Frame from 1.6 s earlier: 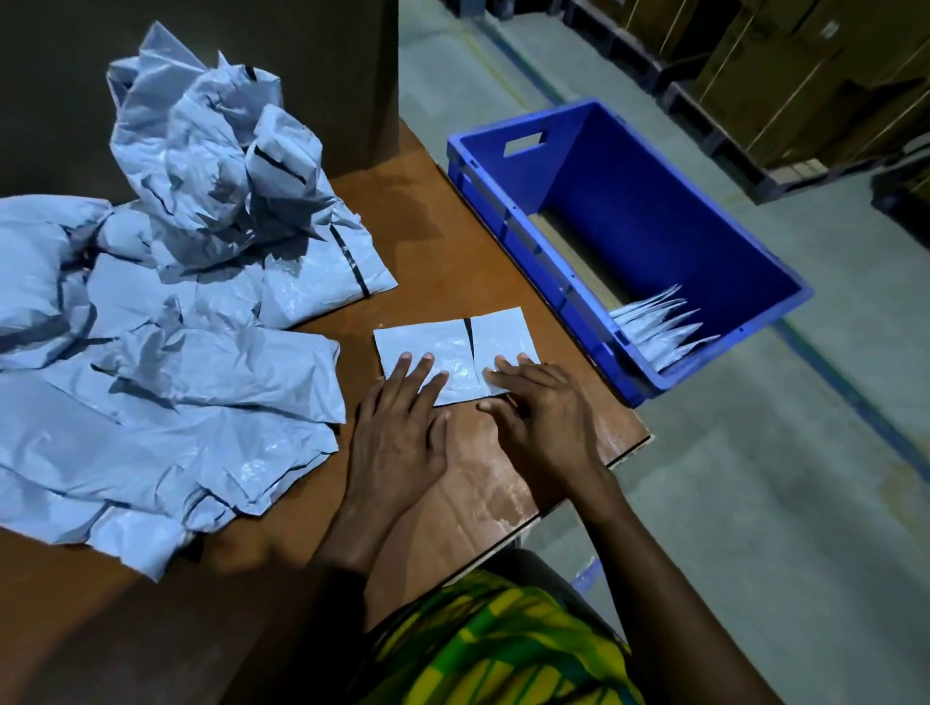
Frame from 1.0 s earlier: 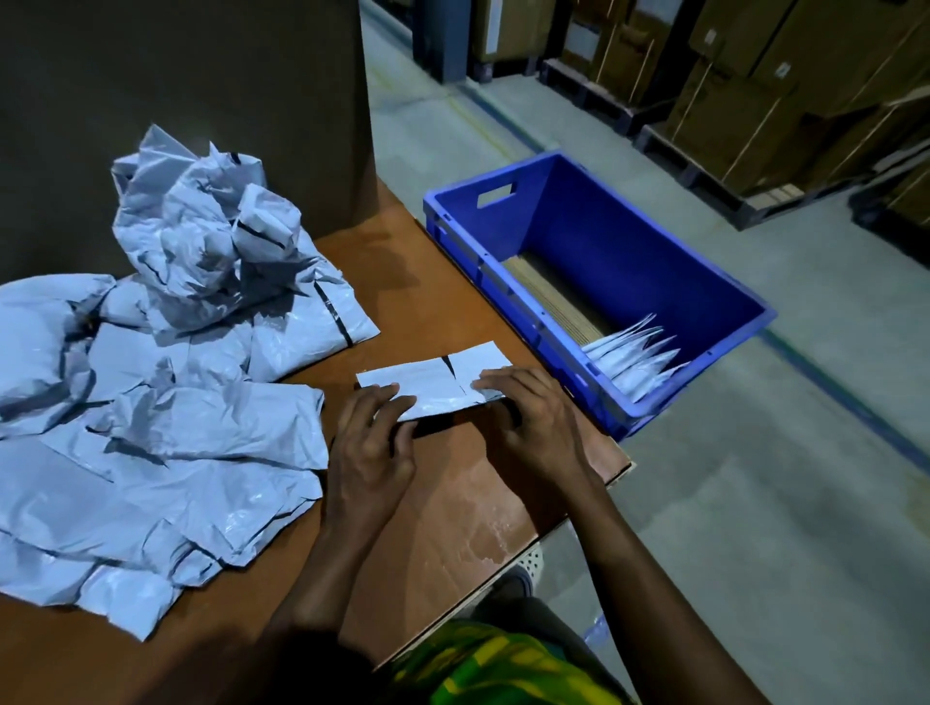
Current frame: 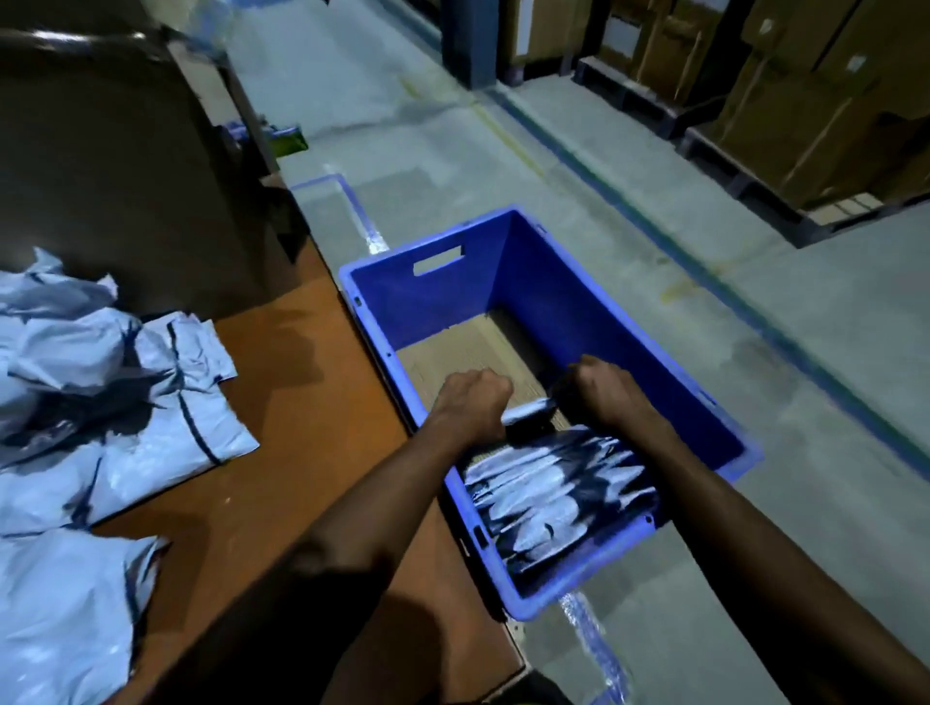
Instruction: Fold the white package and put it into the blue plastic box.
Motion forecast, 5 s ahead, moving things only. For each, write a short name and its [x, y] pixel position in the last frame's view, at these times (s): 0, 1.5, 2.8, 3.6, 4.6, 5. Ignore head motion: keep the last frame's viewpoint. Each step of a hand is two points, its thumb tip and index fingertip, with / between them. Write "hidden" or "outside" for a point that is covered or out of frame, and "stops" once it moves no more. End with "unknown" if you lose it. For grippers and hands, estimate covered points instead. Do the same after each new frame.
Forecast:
white plastic package: [526, 411] [526, 455] hidden hidden hidden hidden
white plastic package: [65, 603] [65, 603] [86, 561] [254, 541] [309, 533] [314, 534]
left hand: [502, 419]/[496, 399] [489, 427]/[512, 391] [14, 668]/[42, 613] [231, 575]/[259, 512] [260, 560]/[273, 498] [269, 547]/[281, 485]
right hand: [561, 400]/[552, 389] [540, 408]/[534, 394] [133, 590]/[139, 560] [274, 570]/[283, 519] [284, 562]/[329, 506] [295, 548]/[332, 495]

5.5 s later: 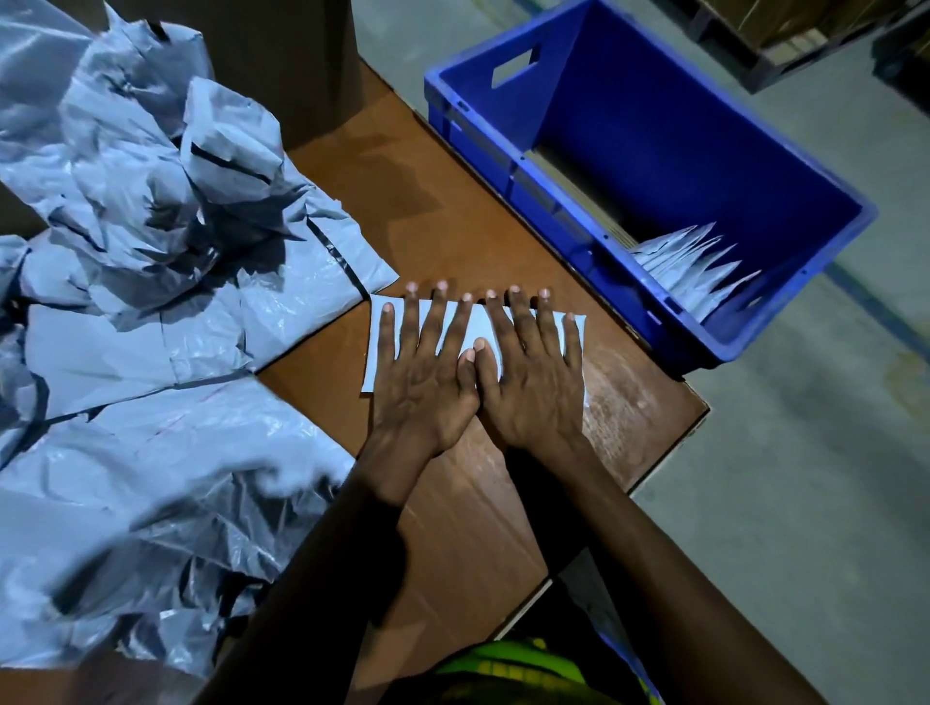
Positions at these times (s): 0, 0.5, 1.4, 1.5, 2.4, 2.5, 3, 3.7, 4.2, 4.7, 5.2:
white plastic package: [475, 350] [475, 353] [466, 356] [469, 351] [485, 372] [483, 373] [488, 379] [481, 374] [492, 361] [476, 374] [474, 372]
left hand: [465, 351]/[457, 294] [464, 364]/[459, 307] [495, 346]/[490, 291] [509, 336]/[504, 280] [457, 355]/[440, 303] [456, 354]/[440, 303] [425, 347]/[411, 298] [427, 346]/[412, 299] [458, 369]/[467, 298] [437, 418]/[431, 374] [432, 375]/[412, 324]
right hand: [490, 344]/[505, 294] [489, 356]/[500, 305] [520, 339]/[517, 294] [527, 342]/[527, 296] [503, 348]/[504, 305] [502, 347]/[505, 303] [442, 347]/[440, 305] [537, 365]/[548, 309] [553, 361]/[567, 325] [545, 403]/[550, 380] [454, 363]/[453, 317]

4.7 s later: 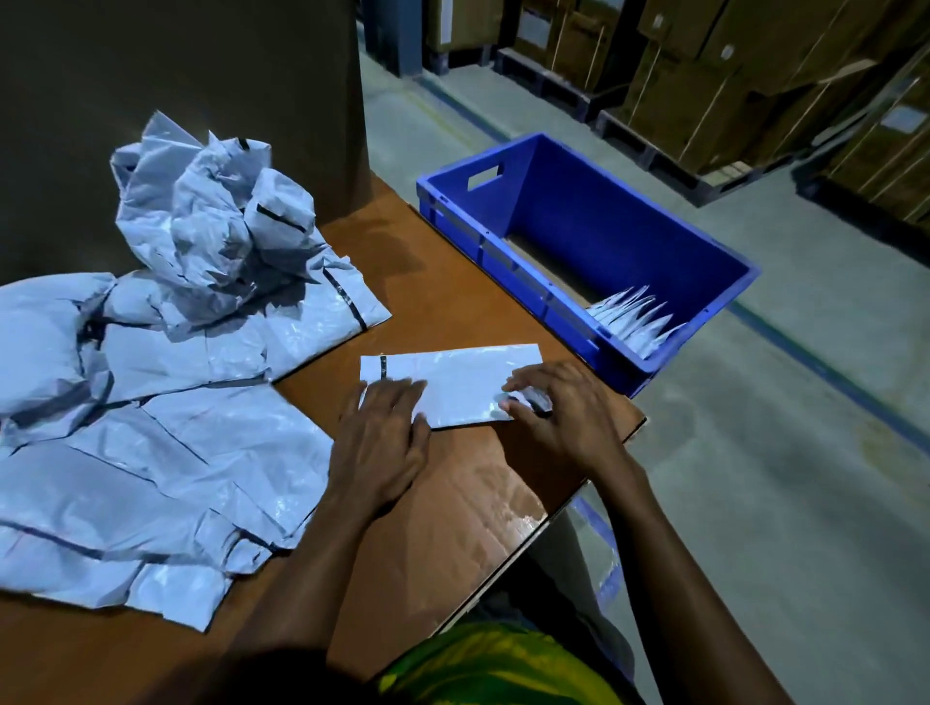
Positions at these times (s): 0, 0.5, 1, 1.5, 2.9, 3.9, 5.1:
white plastic package: [450, 385] [451, 389] [447, 391] [446, 391] [440, 394] [462, 386] [451, 407]
left hand: [417, 416]/[415, 387] [416, 388]/[401, 350] [418, 390]/[401, 348] [467, 395]/[460, 356] [428, 425]/[418, 383] [422, 358]/[427, 332] [445, 432]/[430, 387]
right hand: [505, 404]/[510, 388] [433, 378]/[435, 345] [477, 372]/[491, 334] [485, 391]/[488, 361] [485, 413]/[491, 388] [546, 336]/[541, 336] [489, 436]/[501, 407]

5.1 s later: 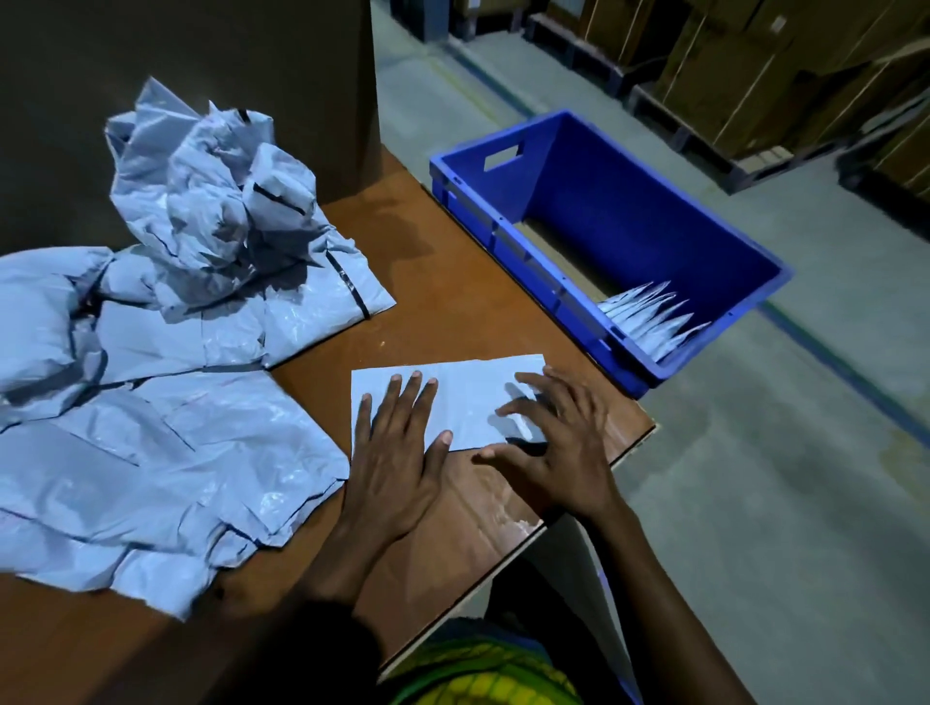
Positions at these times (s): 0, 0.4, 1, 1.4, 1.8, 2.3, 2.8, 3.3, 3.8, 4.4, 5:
white plastic package: [450, 404] [450, 400] [572, 203] [628, 200] [597, 289] [592, 300] [598, 295] [631, 275] hidden hidden hidden
white plastic package: [244, 448] [244, 448] [244, 448] [244, 448] [244, 448] [244, 448] [244, 448] [244, 448] [249, 434] [309, 408] [434, 363]
left hand: [444, 430]/[430, 382] [435, 445]/[436, 415] [494, 234]/[495, 228] [581, 213]/[576, 212] [559, 284]/[554, 276] [588, 296]/[571, 311] [598, 286]/[579, 295] [539, 258]/[544, 242] [340, 473]/[300, 445] [387, 417]/[381, 415] [406, 399]/[406, 381]
right hand: [488, 437]/[503, 407] [505, 415]/[509, 404] [623, 170]/[618, 167] [675, 185]/[664, 181] [633, 266]/[622, 268] [600, 284]/[593, 289] [607, 270]/[599, 272] [621, 231]/[607, 230] [377, 414]/[365, 410] [452, 362]/[442, 353] [517, 340]/[526, 311]

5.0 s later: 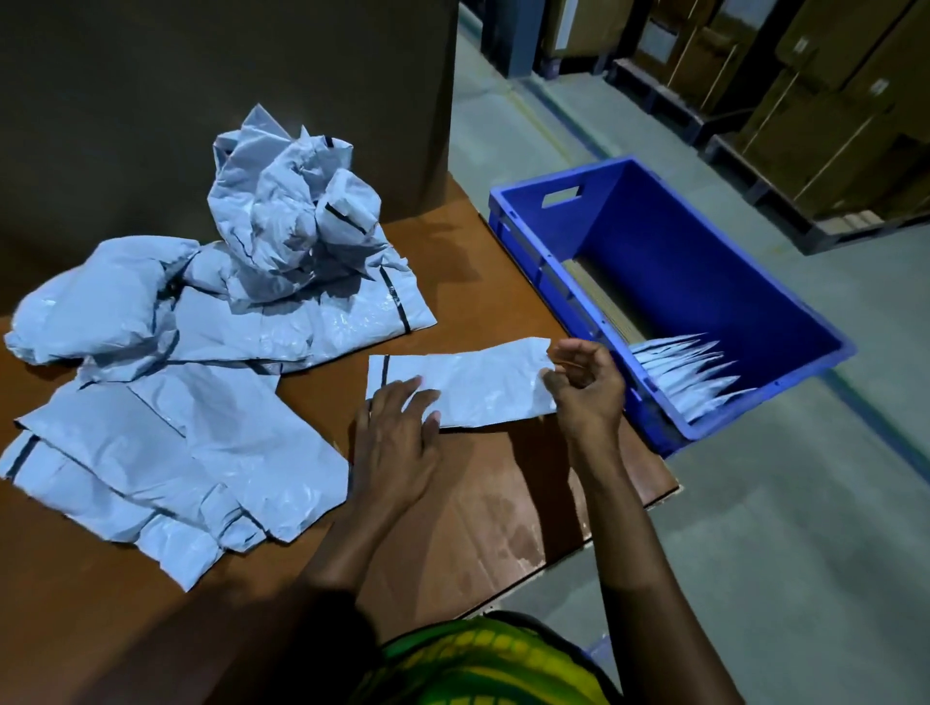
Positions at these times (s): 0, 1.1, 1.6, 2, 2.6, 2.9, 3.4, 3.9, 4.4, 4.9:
white plastic package: [462, 385] [466, 395] [464, 396] [467, 401] [470, 399] [468, 398] [496, 391] [491, 402] stops
left hand: [429, 416]/[432, 398] [437, 405]/[428, 357] [454, 391]/[441, 349] [464, 400]/[460, 353] [473, 405]/[464, 365] [474, 441]/[465, 414] [453, 342]/[453, 342] [474, 407]/[459, 360] [472, 408]/[458, 362] [483, 402]/[474, 356]
right hand: [545, 376]/[557, 349] [459, 398]/[474, 359] [474, 391]/[476, 348] [486, 395]/[486, 354] [499, 410]/[509, 374] [514, 423]/[514, 415] [564, 319]/[555, 329] [494, 403]/[497, 364] [490, 403]/[496, 361] [502, 397]/[503, 354]

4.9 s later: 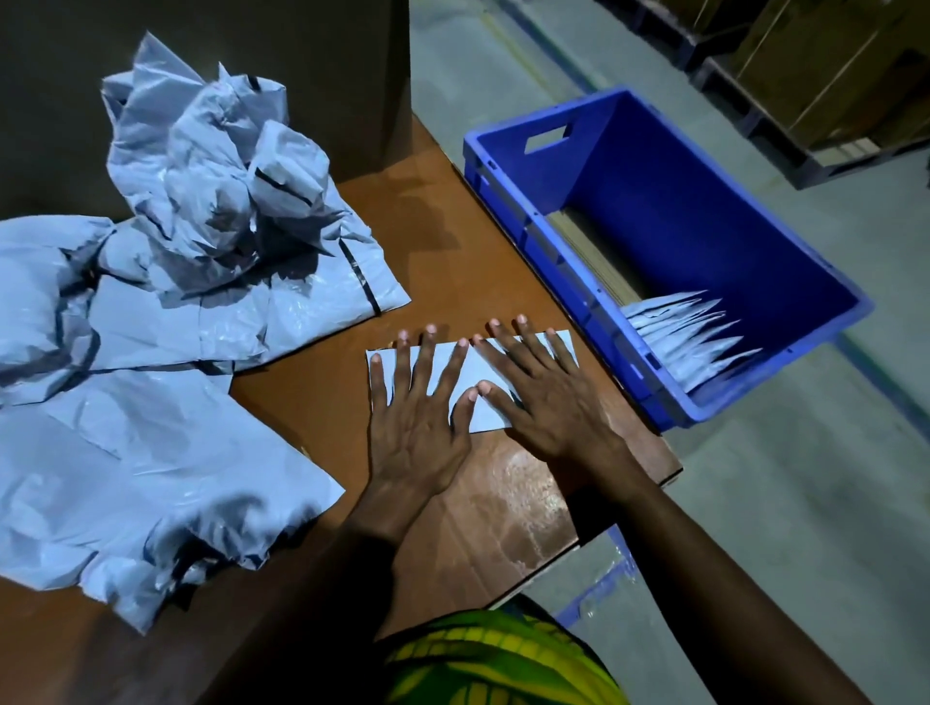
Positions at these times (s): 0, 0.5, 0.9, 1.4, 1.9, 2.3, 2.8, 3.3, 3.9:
white plastic package: [474, 384] [473, 384] [474, 384] [477, 384] [471, 383] [472, 385] [480, 387] [516, 329] [712, 209]
left hand: [466, 390]/[454, 339] [466, 388]/[456, 339] [445, 425]/[452, 402] [424, 437]/[437, 416] [422, 432]/[433, 415] [425, 431]/[434, 412] [433, 432]/[434, 401] [429, 327]/[432, 306] [647, 232]/[640, 227]
right hand: [487, 384]/[486, 334] [485, 381]/[490, 329] [521, 412]/[518, 396] [482, 402]/[473, 386] [500, 378]/[493, 342] [510, 414]/[516, 368] [536, 407]/[528, 398] [588, 316]/[580, 307] [756, 203]/[741, 210]

